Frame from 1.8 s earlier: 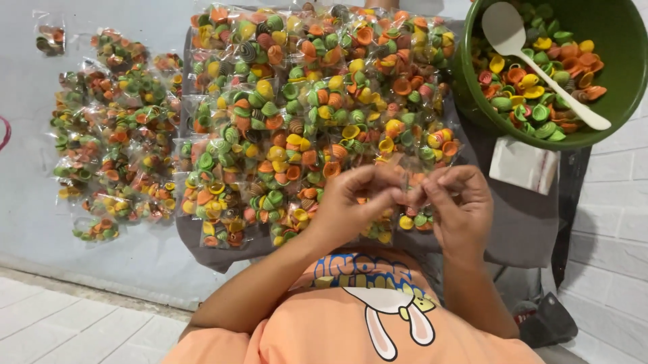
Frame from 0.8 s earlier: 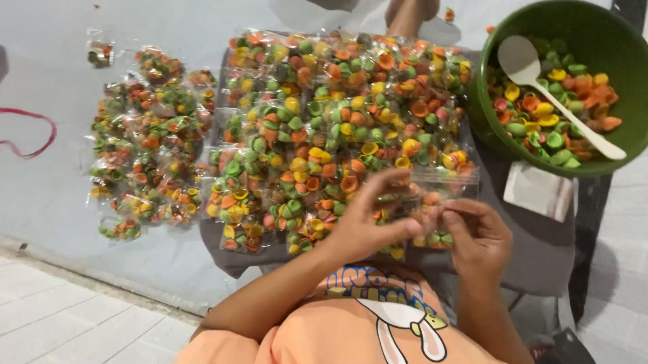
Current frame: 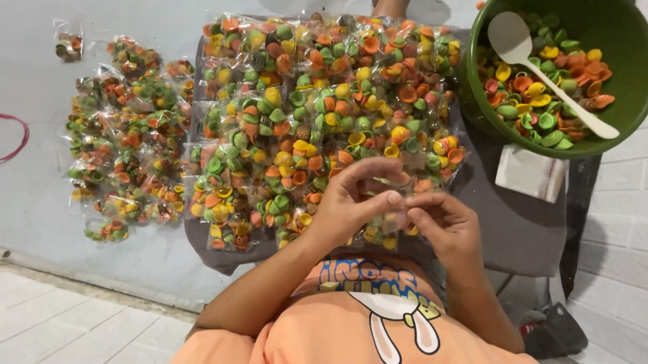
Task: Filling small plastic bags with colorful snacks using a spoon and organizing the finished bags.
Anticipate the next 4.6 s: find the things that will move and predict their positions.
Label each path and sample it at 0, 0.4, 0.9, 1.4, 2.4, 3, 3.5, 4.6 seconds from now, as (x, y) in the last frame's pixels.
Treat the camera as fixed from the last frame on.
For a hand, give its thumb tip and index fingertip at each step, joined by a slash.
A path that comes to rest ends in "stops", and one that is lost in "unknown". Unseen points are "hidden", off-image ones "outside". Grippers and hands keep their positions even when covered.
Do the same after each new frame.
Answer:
small clear plastic bag: (407, 190) (398, 189) (393, 195) (389, 195) (406, 194) (404, 197) (411, 194) (411, 167)
left hand: (404, 198)/(400, 165) (395, 187)/(392, 181) (398, 190)/(392, 189) (392, 188)/(387, 179) (387, 194)/(386, 137) (394, 201)/(374, 128) (410, 199)/(414, 164) (401, 172)/(399, 173)
right hand: (411, 212)/(409, 200) (409, 217)/(414, 194) (418, 238)/(408, 196) (413, 210)/(414, 204) (413, 210)/(442, 170) (419, 206)/(445, 168) (404, 201)/(418, 184) (415, 194)/(411, 187)

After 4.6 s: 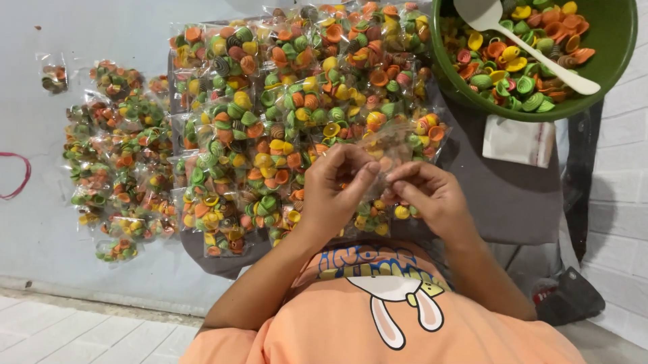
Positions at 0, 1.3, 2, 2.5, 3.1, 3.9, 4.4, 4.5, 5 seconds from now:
small clear plastic bag: (387, 157) (379, 149) (382, 151) (383, 150) (389, 153) (402, 157) (403, 169) (403, 172) (409, 182)
white plastic spoon: (514, 40) outside (512, 39) (548, 48) (518, 76) (526, 85) (476, 123) (475, 125) (478, 141)
left hand: (374, 164)/(372, 164) (370, 165)/(357, 153) (372, 160)/(355, 143) (370, 165)/(354, 138) (380, 166)/(365, 139) (392, 167)/(377, 133) (391, 178)/(375, 138) (389, 180)/(375, 139) (389, 186)/(378, 142)
right hand: (396, 183)/(392, 176) (621, 15)/outside (553, 46)/(566, 39) (624, 51)/(617, 40) (570, 85)/(575, 70) (600, 92)/(590, 78) (551, 117)/(543, 110) (552, 120)/(543, 111) (556, 134)/(546, 132)

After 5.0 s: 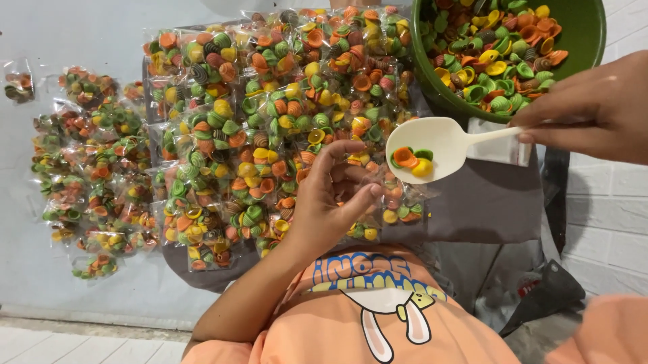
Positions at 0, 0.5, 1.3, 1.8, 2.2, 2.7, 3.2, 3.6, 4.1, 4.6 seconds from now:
small clear plastic bag: (395, 187) (394, 189) (398, 209) (397, 212) (394, 211) (395, 202) (392, 201) (391, 202) (393, 200) (390, 186)
white plastic spoon: (460, 143) (464, 137) (455, 157) (453, 158) (447, 162) (452, 145) (451, 145) (440, 149) (433, 149) (453, 128)
left hand: (375, 192)/(362, 147) (377, 196)/(361, 151) (385, 205)/(367, 157) (386, 210)/(375, 157) (393, 216)/(380, 161) (391, 216)/(375, 155) (389, 212)/(362, 152) (391, 217)/(369, 156) (387, 208)/(390, 176) (389, 200)/(389, 155)
right hand: (533, 135)/(524, 133) (542, 131)/(532, 122) (540, 144)/(524, 141) (539, 145)/(522, 143) (534, 151)/(516, 145) (538, 139)/(521, 128) (536, 140)/(521, 130) (523, 142)/(508, 135) (514, 136)/(503, 130) (544, 103)/(559, 132)

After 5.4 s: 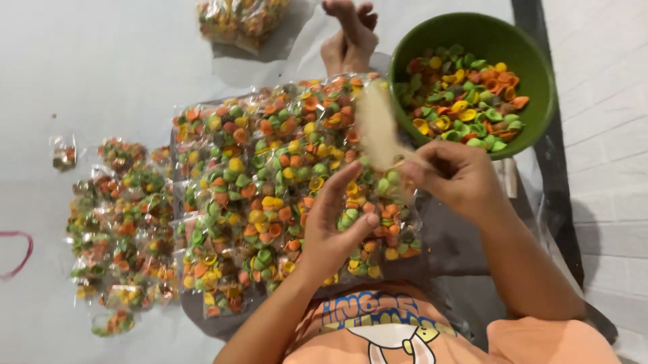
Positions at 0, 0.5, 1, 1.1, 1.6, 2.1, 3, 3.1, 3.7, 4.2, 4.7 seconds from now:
small clear plastic bag: (377, 192) (379, 180) (358, 184) (351, 185) (349, 184) (357, 190) (390, 218) (389, 220) (370, 198) (354, 187) (352, 188)
white plastic spoon: (390, 144) (455, 96) (480, 103) (477, 103) (466, 123) (490, 110) (436, 156) (434, 157) (492, 98) (482, 83) (470, 119)
left hand: (381, 216)/(355, 165) (386, 194)/(395, 175) (356, 197)/(367, 188) (357, 199)/(365, 179) (356, 202)/(361, 186) (372, 223)/(368, 187) (390, 251)/(396, 205) (392, 249)/(394, 203) (369, 214)/(376, 192) (349, 194)/(359, 182) (345, 190)/(359, 177)
right hand: (406, 170)/(412, 175) (428, 157)/(423, 140) (524, 121)/(517, 105) (521, 121)/(515, 109) (514, 132)/(508, 120) (543, 120)/(534, 113) (503, 151)/(490, 147) (503, 158)/(485, 148) (563, 116)/(553, 99) (530, 98)/(523, 90) (519, 120)/(515, 112)

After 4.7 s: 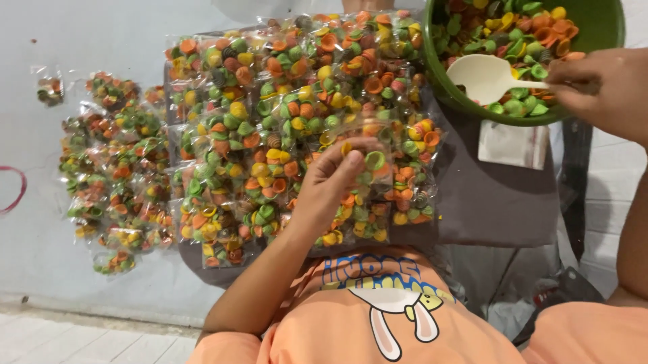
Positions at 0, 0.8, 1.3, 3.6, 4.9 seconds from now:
small clear plastic bag: (364, 154) (393, 167) (382, 162) (369, 160) (392, 142)
white plastic spoon: (503, 82) (494, 90) (515, 68) (566, 51) (497, 54)
left hand: (357, 156)/(373, 142) (395, 199)/(400, 152) (381, 192)/(390, 152) (373, 198)/(371, 140) (378, 126)/(376, 118)
right hand: (563, 85)/(559, 76) (574, 92)/(560, 82) (595, 76)/(586, 75) (621, 83)/(617, 59) (411, 120)/(415, 112)

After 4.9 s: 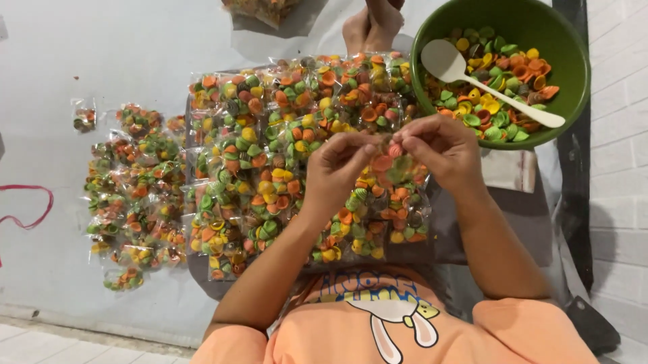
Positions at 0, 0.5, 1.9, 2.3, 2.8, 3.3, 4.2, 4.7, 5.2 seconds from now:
small clear plastic bag: (390, 162) (379, 164) (376, 163) (377, 161) (380, 162) (373, 162) (382, 187) (256, 174) (236, 126)
left hand: (377, 147)/(375, 140) (364, 140)/(362, 125) (361, 148)/(364, 141) (359, 149)/(361, 140) (360, 149)/(371, 155) (363, 170)/(356, 158) (372, 203)/(339, 154) (249, 188)/(213, 154) (234, 134)/(195, 97)
right hand: (407, 143)/(410, 136) (386, 148)/(386, 143) (383, 150)/(384, 142) (387, 145)/(388, 134) (390, 148)/(392, 145) (433, 147)/(431, 137) (390, 206)/(399, 188) (436, 231)/(450, 204) (458, 219)/(470, 200)

